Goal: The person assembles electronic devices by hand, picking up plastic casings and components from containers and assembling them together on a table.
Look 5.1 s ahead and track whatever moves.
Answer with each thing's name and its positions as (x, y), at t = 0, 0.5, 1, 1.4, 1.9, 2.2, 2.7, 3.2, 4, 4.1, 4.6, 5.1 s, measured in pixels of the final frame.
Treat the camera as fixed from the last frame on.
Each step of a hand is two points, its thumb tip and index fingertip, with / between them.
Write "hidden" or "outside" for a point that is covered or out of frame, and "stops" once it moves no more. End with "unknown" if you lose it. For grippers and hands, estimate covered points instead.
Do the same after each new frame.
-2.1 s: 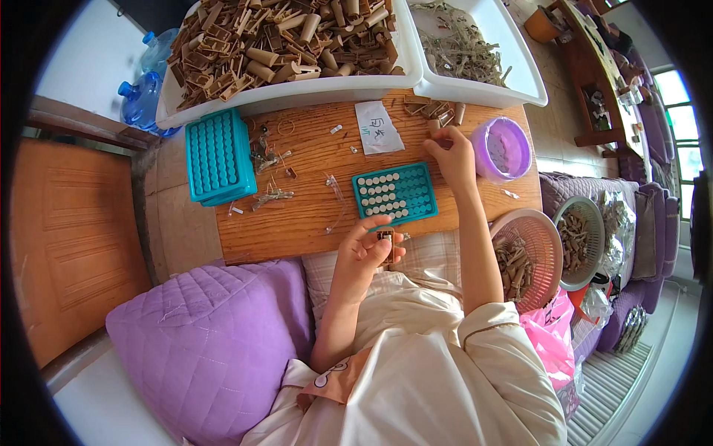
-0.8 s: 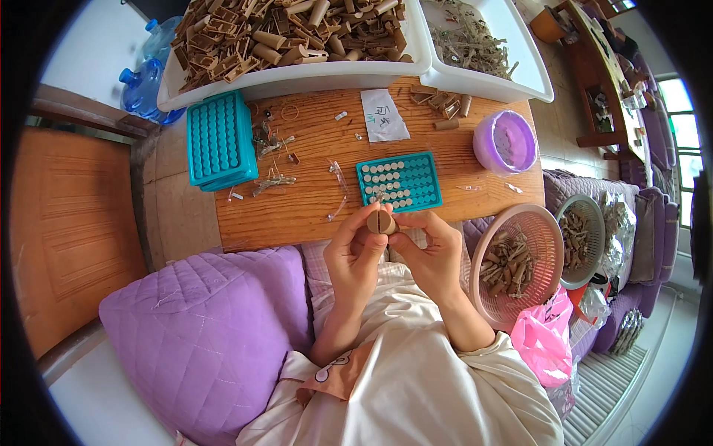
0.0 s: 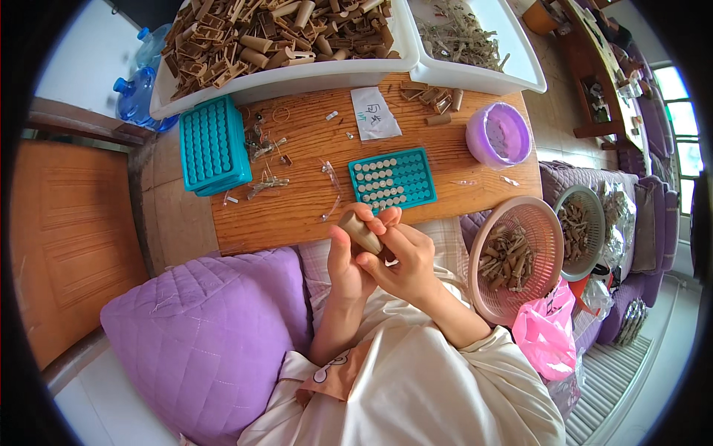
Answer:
brown casing half with LED string: (358, 234) (371, 226) (354, 226) (369, 228) (439, 211) (446, 223) (456, 240) (451, 229) (447, 206) (450, 201) (497, 194) hidden
brown half-cylinder casing cover: (362, 231) (375, 224) (357, 223) (373, 226) (442, 209) (449, 223) (459, 240) (454, 229) (450, 206) (453, 200) (499, 192) hidden
left hand: (324, 233)/(365, 218) (348, 227)/(372, 202) (331, 227)/(344, 202) (342, 221)/(367, 199) (422, 198)/(438, 192) (432, 210)/(445, 201) (459, 228)/(459, 220) (448, 216)/(455, 213) (440, 189)/(448, 191) (442, 188)/(446, 183) (426, 119)/(421, 101) (338, 39)/(342, 37)
right hand: (360, 255)/(380, 245) (376, 243)/(394, 244) (503, 132)/(499, 124) (497, 130)/(496, 125) (529, 137)/(530, 131) (484, 210)/(484, 200) (485, 240)/(491, 220) (475, 219)/(482, 209) (457, 194)/(458, 188) (465, 185)/(462, 173) (502, 210)/(501, 194) (506, 183)/(499, 165)

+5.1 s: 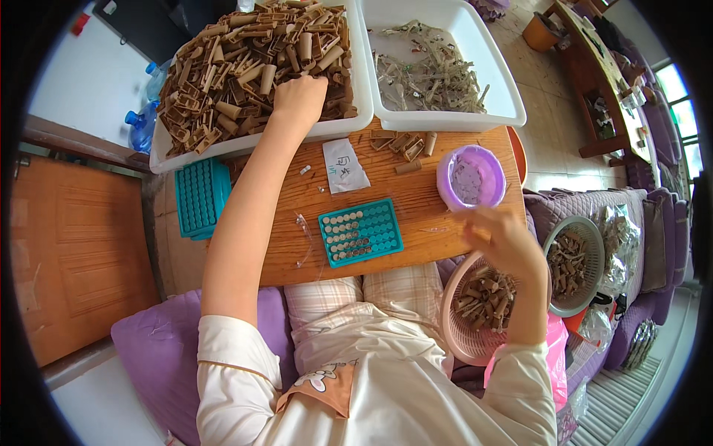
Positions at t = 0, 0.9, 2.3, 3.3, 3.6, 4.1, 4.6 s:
brown casing half with compartments: hidden (334, 110) hidden (356, 227) (350, 230) (343, 261) (363, 255)
bundled LED wire string: hidden hidden (405, 175) (370, 211) (363, 215) (376, 202) (382, 217)
bundled LED wire string: hidden hidden (417, 205) (391, 243) (382, 250) (374, 259) (357, 267)
left hand: (309, 93)/(315, 89) (352, 109)/(341, 99) (407, 183)/(410, 166) (380, 229)/(376, 215) (372, 235)/(374, 229) (376, 258)/(365, 247) (372, 267)/(355, 260)
right hand: (469, 234)/(462, 216) (473, 31)/(467, 29) (449, 145)/(421, 130) (403, 210)/(408, 211) (398, 218)/(404, 217) (411, 218)/(421, 218) (419, 224)/(426, 214)

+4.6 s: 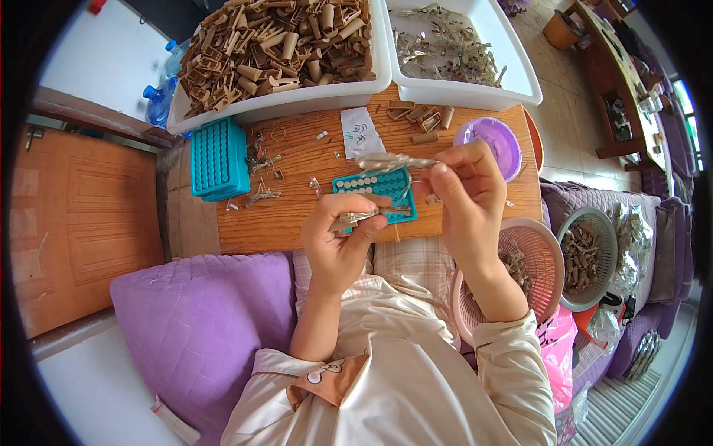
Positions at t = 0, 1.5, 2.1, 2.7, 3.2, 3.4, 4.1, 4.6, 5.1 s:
brown casing half with compartments: (374, 202) (340, 209) (343, 216) (305, 217) hidden hidden hidden (375, 232) (373, 234)
bundled LED wire string: (396, 162) (492, 132) (459, 136) (380, 180) (393, 186) (386, 215) (407, 231) (420, 202) hidden
bundled LED wire string: (368, 214) (357, 211) (367, 220) (329, 209) (352, 212) (331, 191) (269, 127) stops
left hand: (383, 215)/(366, 206) (367, 215)/(356, 192) (371, 224)/(359, 192) (324, 212)/(316, 198) (325, 226)/(331, 218) (350, 204)/(348, 203) (392, 240)/(396, 213) (376, 243)/(376, 226) (376, 241)/(363, 223)
right hand: (433, 170)/(439, 161) (508, 157)/(517, 151) (480, 157)/(485, 151) (371, 241)/(349, 191) (379, 191)/(381, 201) (373, 218)/(375, 219) (397, 243)/(388, 230) (389, 235)/(391, 213) (384, 237)/(385, 218)

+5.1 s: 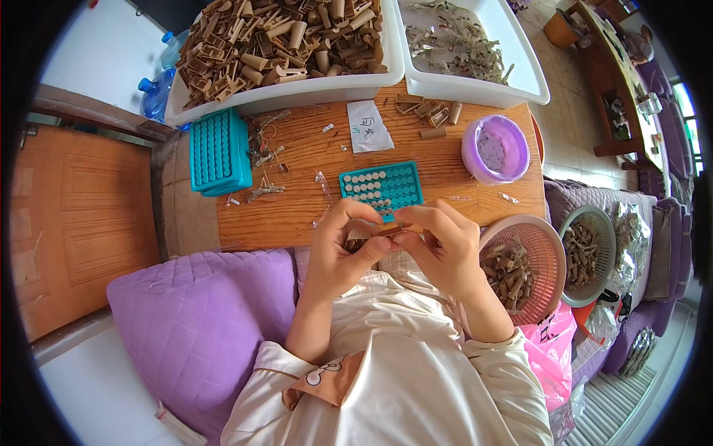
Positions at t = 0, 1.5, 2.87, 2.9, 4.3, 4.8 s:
brown casing half with compartments: (389, 232) (344, 223) (334, 216) (333, 215) (343, 224) (353, 225)
left hand: (391, 240)/(377, 220) (325, 221)/(345, 194) (322, 216)/(321, 190) (319, 215)/(320, 190) (341, 223)/(344, 199) (354, 227)/(359, 209)
right hand: (399, 235)/(402, 215) (366, 233)/(365, 222) (360, 234)/(366, 209) (361, 233)/(366, 206) (385, 184)/(384, 177) (362, 222)/(362, 215)

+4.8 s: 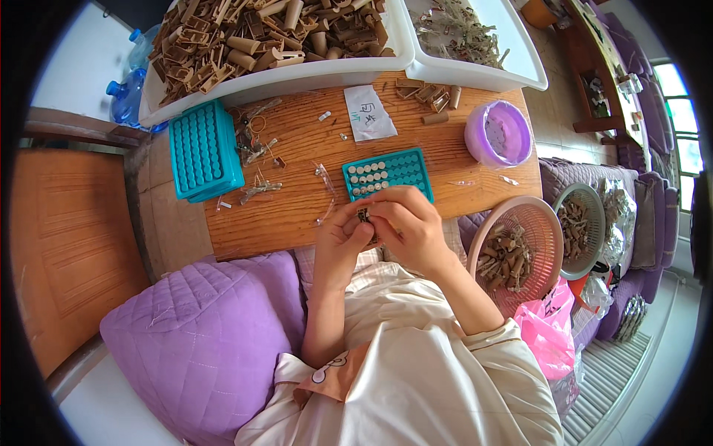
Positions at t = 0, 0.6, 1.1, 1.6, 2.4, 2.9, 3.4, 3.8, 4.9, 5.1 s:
brown casing half with compartments: (365, 220) (356, 222) (370, 226) (365, 229) (387, 230) (376, 246) (367, 228) (352, 220) (356, 240) (358, 236)
brown half-cylinder casing cover: hidden hidden hidden hidden hidden hidden (427, 106) (384, 213) (364, 240) (366, 236)
bundled LED wire string: hidden hidden hidden hidden hidden (398, 259) hidden hidden (394, 230) (406, 232)
left hand: (367, 222)/(370, 202) (357, 218)/(363, 202) (374, 229)/(376, 211) (365, 224)/(375, 212) (388, 237)/(394, 218) (379, 246)/(394, 233) (364, 226)/(368, 200) (346, 227)/(342, 198) (360, 253)/(374, 228) (355, 246)/(377, 232)
right hand: (378, 216)/(380, 209) (403, 192)/(403, 186) (385, 229)/(384, 220) (406, 203)/(406, 194) (401, 233)/(402, 227) (406, 115)/(407, 90) (434, 120)/(428, 100) (397, 227)/(390, 194) (361, 265)/(370, 245) (362, 262)/(374, 247)

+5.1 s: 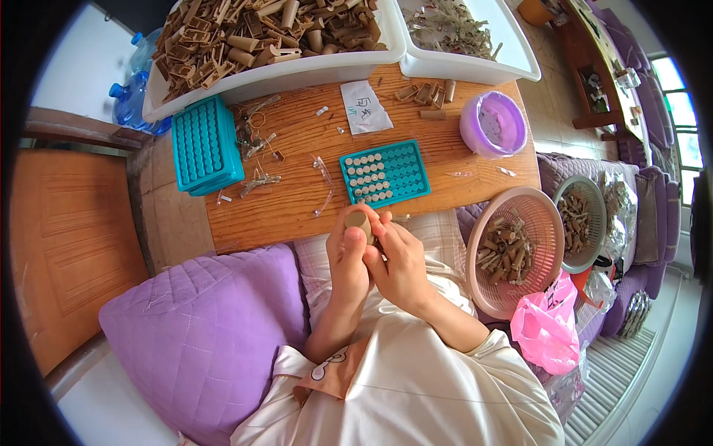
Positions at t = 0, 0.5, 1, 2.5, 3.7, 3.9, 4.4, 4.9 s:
brown casing half with compartments: (354, 223) (374, 219) (386, 224) (394, 227) (393, 226) (397, 225) (388, 228) (389, 231)
brown half-cylinder casing cover: (362, 223) (379, 218) (392, 224) (397, 227) (396, 226) (400, 225) (391, 227) (392, 231)
bundled LED wire string: (401, 219) (382, 207) (362, 195) (420, 263) (417, 263) (420, 260) (417, 260) (414, 263)
left hand: (350, 230)/(373, 218) (367, 218)/(383, 205) (394, 230)/(391, 207) (371, 213)/(400, 201) (383, 215)/(402, 203) (386, 214)/(405, 200) (376, 222)/(395, 200) (375, 222)/(395, 202)
right hand: (359, 249)/(371, 234) (488, 126)/(487, 121) (489, 116)/(486, 114) (420, 207)/(419, 200) (411, 214)/(411, 207) (415, 210)/(414, 202) (414, 213)/(413, 204) (416, 219)/(418, 217)

